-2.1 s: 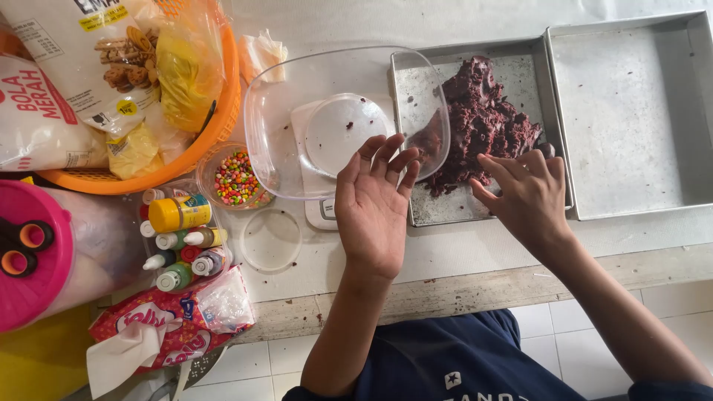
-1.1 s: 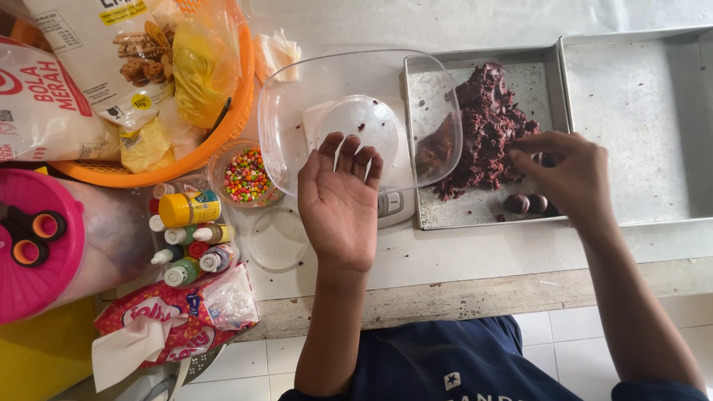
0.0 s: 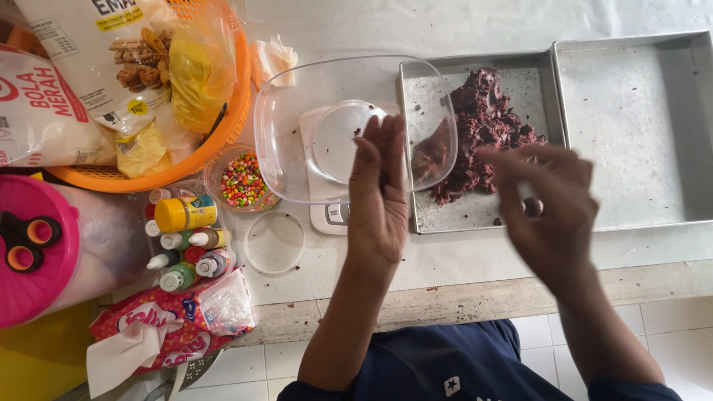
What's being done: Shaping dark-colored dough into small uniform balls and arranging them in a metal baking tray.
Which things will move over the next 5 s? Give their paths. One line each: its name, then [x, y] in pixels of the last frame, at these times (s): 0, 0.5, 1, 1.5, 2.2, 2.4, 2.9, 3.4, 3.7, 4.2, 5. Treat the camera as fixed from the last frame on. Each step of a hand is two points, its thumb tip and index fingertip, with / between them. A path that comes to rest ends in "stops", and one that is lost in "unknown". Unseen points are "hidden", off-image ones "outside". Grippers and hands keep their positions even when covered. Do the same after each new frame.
dark dough ball: [378, 187] [352, 180] [360, 181] [362, 181] [359, 183] [359, 184] [402, 187] [421, 198] hidden hidden hidden
left hand: [364, 145]/[377, 124] [313, 144]/[343, 116] [325, 143]/[350, 118] [325, 141]/[350, 114] [324, 142]/[348, 117] [325, 144]/[349, 118] [386, 145]/[407, 121] [417, 145]/[430, 126] [399, 139]/[413, 125] [394, 137]/[451, 105] [379, 229]/[405, 126]
right hand: [494, 169]/[491, 152] [486, 196]/[501, 141] [483, 188]/[492, 150] [485, 186]/[492, 172] [484, 203]/[488, 193] [489, 198]/[492, 188] [463, 214]/[472, 177] [427, 211]/[423, 191] [420, 221]/[408, 195] [401, 207]/[402, 109] [387, 263]/[378, 135]

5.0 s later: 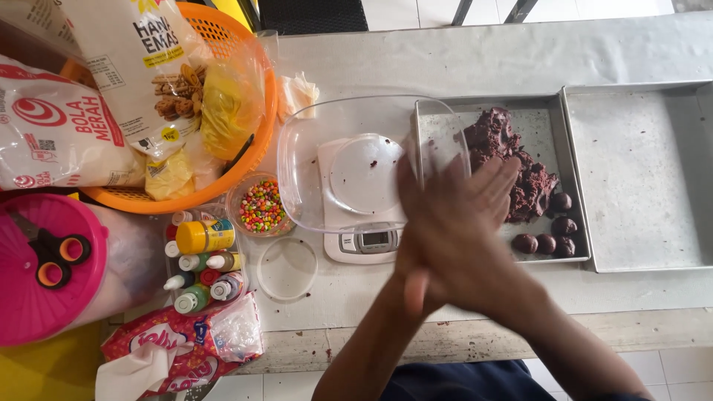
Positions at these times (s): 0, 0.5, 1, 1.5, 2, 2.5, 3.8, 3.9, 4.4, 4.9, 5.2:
left hand: [397, 261]/[424, 165] [397, 167]/[450, 142] [427, 180]/[475, 165] [405, 166]/[468, 146] [382, 299]/[407, 175] [429, 174]/[464, 156] [348, 162]/[378, 146] [354, 160]/[378, 145] stops
right hand: [405, 296]/[399, 173] [406, 311]/[395, 196] [391, 275]/[422, 151] [391, 281]/[385, 201] [418, 287]/[410, 162] [463, 222]/[423, 147] [496, 207]/[502, 169] [497, 204]/[503, 170] [500, 201]/[507, 181] [502, 205]/[506, 194] [503, 208]/[505, 196]

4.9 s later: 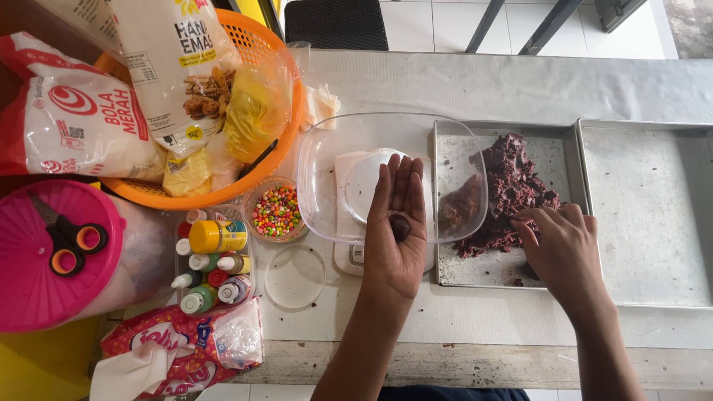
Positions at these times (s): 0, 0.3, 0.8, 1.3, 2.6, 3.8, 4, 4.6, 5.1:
dark dough ball: [399, 227] [397, 229] [413, 234] hidden [418, 233] [399, 227] [399, 227] [403, 230] [421, 233]
left hand: [382, 175]/[398, 161] [380, 177]/[394, 162] [398, 182]/[418, 163] [413, 182]/[434, 164] [432, 189]/[418, 154] [416, 188]/[396, 146] [417, 189]/[396, 147] [422, 192]/[402, 151] [397, 180]/[426, 154]
right hand: [513, 229]/[518, 219] [515, 233]/[517, 221] [510, 219]/[501, 194] [427, 268]/[423, 227] [445, 275]/[477, 220] [533, 230]/[541, 212] [536, 230]/[542, 209] [541, 230]/[533, 222] [536, 214]/[548, 213]

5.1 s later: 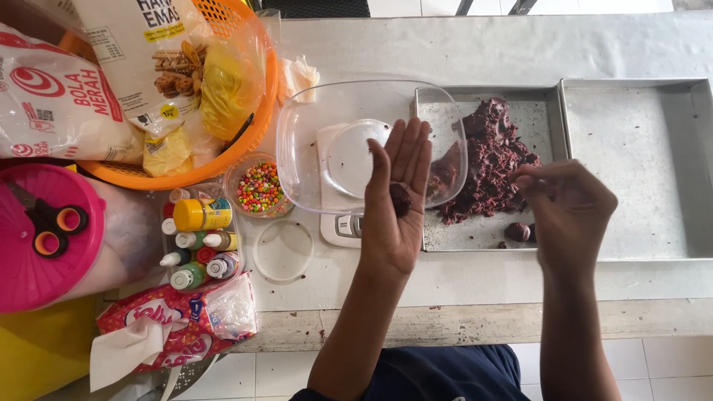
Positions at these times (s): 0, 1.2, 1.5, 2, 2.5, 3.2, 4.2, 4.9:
dark dough ball: [400, 200] [412, 203] [417, 209] [410, 211] [403, 213] hidden [417, 196] [416, 201]
left hand: [371, 148]/[402, 122] [415, 155]/[416, 124] [401, 149]/[446, 128] [382, 148]/[422, 125] [388, 153]/[427, 131] [411, 157]/[447, 140] [398, 146]/[444, 130] [406, 148]/[450, 134]
right hand: [514, 176]/[526, 175] [423, 235]/[420, 203] [418, 224]/[414, 176] [408, 235]/[398, 193] [409, 230]/[399, 186] [424, 230]/[409, 211] [422, 207]/[417, 169] [415, 218]/[411, 191]

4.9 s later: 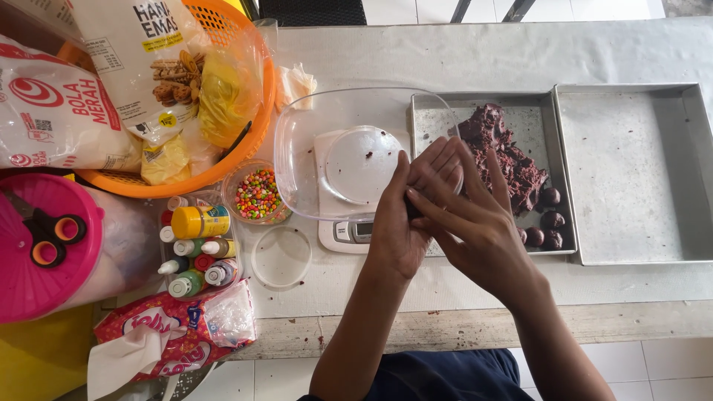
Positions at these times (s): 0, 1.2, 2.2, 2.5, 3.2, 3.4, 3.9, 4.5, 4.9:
dark dough ball: [413, 205] [410, 206] hidden hidden hidden hidden [383, 199] [354, 192] [365, 193]
left hand: [403, 153]/[446, 139] [387, 151]/[438, 133] [394, 162]/[435, 144] [372, 154]/[417, 132] [400, 161]/[431, 144] [413, 181]/[426, 154] [359, 154]/[386, 128] [339, 151]/[338, 124] [364, 155]/[354, 126]
right hand: [412, 222]/[408, 196] [414, 225]/[408, 193] [412, 199]/[413, 125] [397, 231]/[386, 155] [433, 176]/[425, 117] [387, 237]/[364, 156] [496, 102]/[509, 54] [495, 126]/[495, 109] [492, 128]/[496, 117]

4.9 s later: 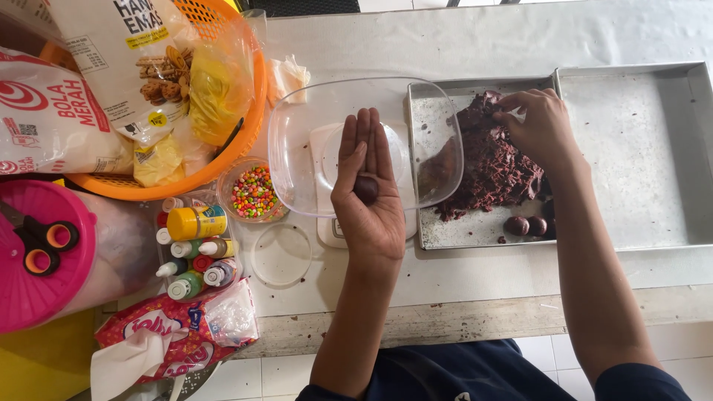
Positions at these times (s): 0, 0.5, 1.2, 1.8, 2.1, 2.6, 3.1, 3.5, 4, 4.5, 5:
dark dough ball: [365, 189] [375, 194] [385, 194] [395, 199] [392, 197] [392, 200] [391, 204] [391, 208] [383, 175] [377, 153] [362, 157]
left hand: [363, 151]/[352, 120] [375, 157]/[367, 129] [349, 150]/[382, 126] [382, 152]/[384, 124] [361, 152]/[388, 120] [391, 189]/[436, 143] [392, 149]/[429, 122] [388, 174]/[409, 115] [358, 156]/[399, 128] [238, 190]/[260, 135] [220, 195]/[240, 142]
right hand: [494, 116]/[498, 105] [501, 123]/[505, 116] [464, 161]/[466, 153] [396, 229]/[395, 211] [410, 211]/[403, 141] [375, 244]/[378, 105] [392, 287]/[349, 167] [422, 268]/[370, 129] [393, 221]/[377, 204] [374, 165]/[371, 151] [364, 167]/[352, 141]

